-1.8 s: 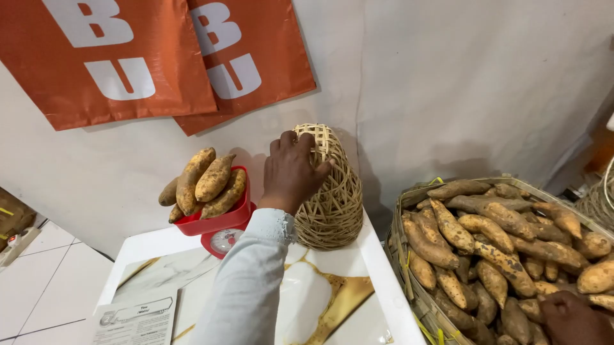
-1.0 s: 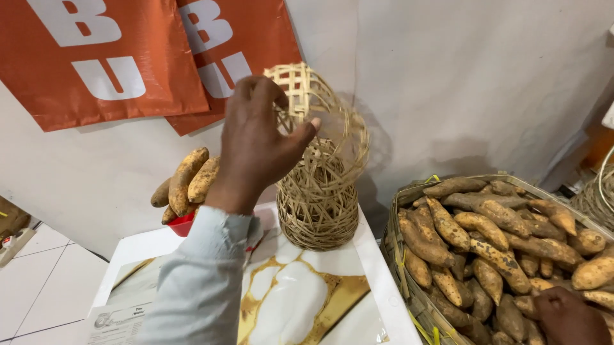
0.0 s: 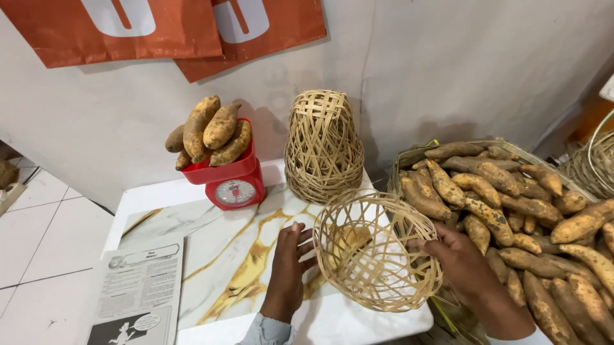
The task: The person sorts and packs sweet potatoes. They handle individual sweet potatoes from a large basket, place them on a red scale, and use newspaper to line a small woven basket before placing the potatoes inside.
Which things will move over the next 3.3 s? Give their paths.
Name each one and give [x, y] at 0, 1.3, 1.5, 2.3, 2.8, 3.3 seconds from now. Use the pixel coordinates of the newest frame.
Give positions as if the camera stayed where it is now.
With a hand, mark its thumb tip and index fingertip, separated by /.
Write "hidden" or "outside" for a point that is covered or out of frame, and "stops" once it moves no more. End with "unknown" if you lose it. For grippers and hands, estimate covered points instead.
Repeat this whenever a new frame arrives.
small woven bamboo basket: [376, 251] [357, 244] [355, 247] [365, 244] stops
printed paper sheet with cartoon: [136, 295] [136, 295] [136, 295] [136, 295] [111, 320] [105, 319]
left hand: [295, 224]/[307, 225] [295, 228]/[297, 248] [291, 228]/[291, 248] [202, 277]/[189, 270] [180, 302]/[169, 307] [161, 310]/[166, 315]
right hand: [417, 238]/[432, 222] [416, 241]/[413, 229] [414, 243]/[411, 226] [433, 242]/[430, 223] stops

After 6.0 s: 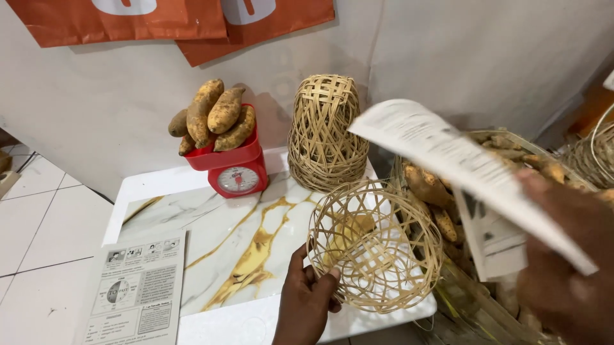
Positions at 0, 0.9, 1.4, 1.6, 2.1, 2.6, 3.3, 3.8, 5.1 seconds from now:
small woven bamboo basket: [374, 247] [364, 288] [357, 314] [351, 316] [343, 313] [341, 309] [339, 303] [338, 298] [340, 263]
printed paper sheet with cartoon: [470, 182] [362, 238] [369, 226] [361, 226] [360, 236] [367, 236] [355, 247] [364, 242] [393, 235]
left hand: [333, 269]/[315, 242] [345, 278]/[331, 242] [331, 280]/[324, 240] [326, 278]/[306, 240] [316, 277]/[295, 242] [318, 273]/[300, 238] [319, 278]/[303, 238] [320, 279]/[292, 241] [328, 283]/[312, 244]
right hand: [533, 231]/[532, 174] [372, 289]/[358, 250] [403, 290]/[352, 253] [406, 294]/[355, 260] [393, 340]/[365, 286] [384, 314]/[390, 319] [380, 307]/[348, 233] [404, 322]/[355, 257] [351, 305]/[372, 296]

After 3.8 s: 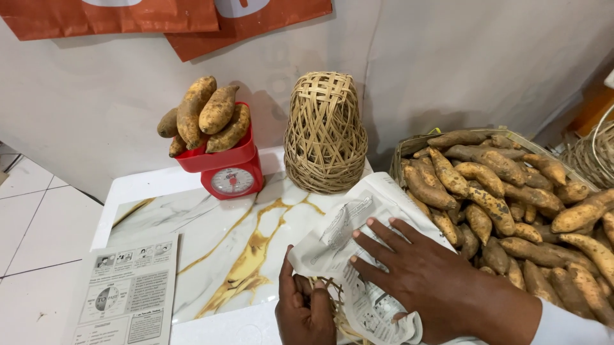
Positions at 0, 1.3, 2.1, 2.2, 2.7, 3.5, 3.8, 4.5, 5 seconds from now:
small woven bamboo basket: [338, 307] [340, 270] [361, 291] [356, 295] [365, 283] [326, 248] [328, 269] [339, 272] [335, 269]
printed paper sheet with cartoon: [365, 249] [397, 243] [411, 265] [405, 264] [411, 232] [394, 242] [380, 252] [398, 243] [391, 233]
left hand: [319, 287]/[290, 247] [327, 290]/[310, 250] [312, 280]/[300, 245] [312, 279]/[300, 245] [313, 281]/[300, 247] [317, 282]/[306, 244] [318, 284]/[312, 248] [329, 288]/[318, 249] [326, 289]/[318, 251]
right hand: [406, 329]/[355, 263] [351, 314]/[373, 303] [384, 233]/[388, 249] [378, 245]/[387, 259] [424, 202]/[420, 222] [372, 306]/[358, 305] [389, 343]/[349, 273] [371, 308]/[348, 283] [370, 276]/[368, 269]

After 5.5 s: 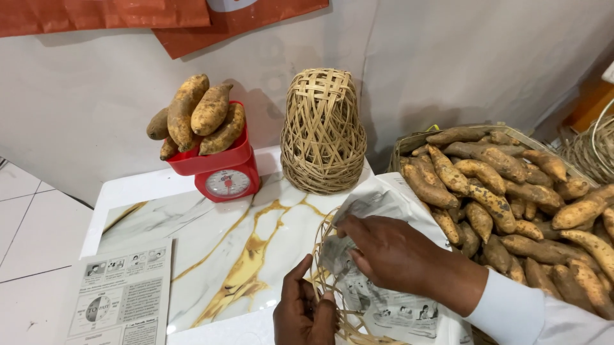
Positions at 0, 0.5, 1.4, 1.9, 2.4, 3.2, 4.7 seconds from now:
small woven bamboo basket: [334, 292] [337, 293] [356, 319] [359, 323] [338, 314] [383, 277] [358, 253]
printed paper sheet with cartoon: [389, 273] [398, 245] [368, 246] [379, 242] [365, 242] [332, 239] [322, 239]
printed paper sheet with clock diagrams: [120, 293] [120, 293] [120, 293] [120, 293] [120, 293] [120, 293] [95, 326]
left hand: [327, 296]/[313, 256] [343, 285]/[319, 245] [306, 269]/[300, 272] [311, 274]/[307, 274] [298, 276]/[298, 268] [355, 318]/[308, 284] [160, 325]/[160, 337]
right hand: [358, 258]/[343, 233] [375, 324]/[350, 308] [392, 312]/[398, 313] [364, 286]/[350, 265] [346, 310]/[362, 299] [415, 300]/[396, 283] [419, 268]/[408, 255]

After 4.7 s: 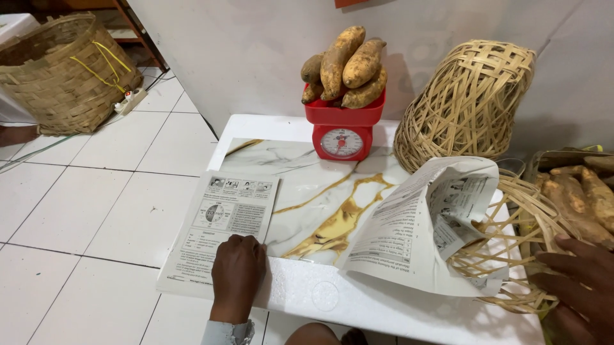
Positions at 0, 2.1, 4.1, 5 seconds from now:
small woven bamboo basket: [504, 249] [555, 200] [596, 231] hidden
printed paper sheet with cartoon: [427, 225] [427, 225] [488, 272] [497, 330]
printed paper sheet with clock diagrams: [221, 225] [552, 274] outside [559, 238]
left hand: [255, 246]/[253, 255] [467, 183]/[472, 202] [502, 238]/[509, 214] [505, 247]/[515, 229]
right hand: [544, 295]/[532, 276] outside outside [509, 220]/[509, 159]

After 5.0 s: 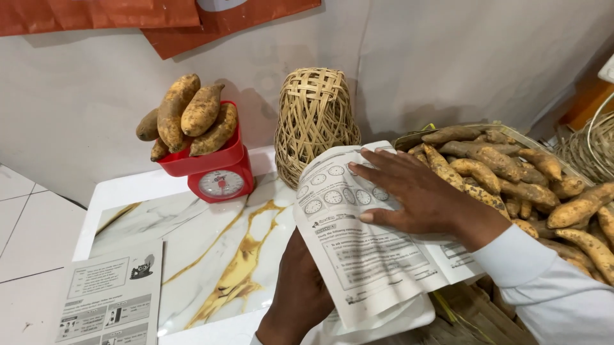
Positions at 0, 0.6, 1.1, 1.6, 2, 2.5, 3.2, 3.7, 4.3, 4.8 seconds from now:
printed paper sheet with cartoon: [384, 321] hidden hidden [365, 298] [367, 300] [373, 305] [374, 312] [380, 307] stops
printed paper sheet with clock diagrams: [379, 235] [382, 245] [390, 248] [394, 230] [392, 229] [396, 237] [407, 240] [416, 238] [410, 243] [412, 245]
left hand: [352, 253]/[356, 234] [344, 251]/[345, 227] [343, 254]/[344, 229] [348, 254]/[343, 235] [347, 255]/[343, 231] [354, 259]/[320, 206] [353, 266]/[346, 216] [358, 268]/[347, 219] [357, 262]/[345, 218] [355, 263]/[342, 217]
right hand: [366, 219]/[352, 166] [397, 277]/[371, 217] [382, 252]/[356, 209] [389, 255]/[361, 223] [386, 263]/[360, 230] [382, 276]/[362, 244] [384, 148]/[383, 146] [377, 168]/[380, 171] [379, 178]/[374, 157] [380, 178]/[382, 170]

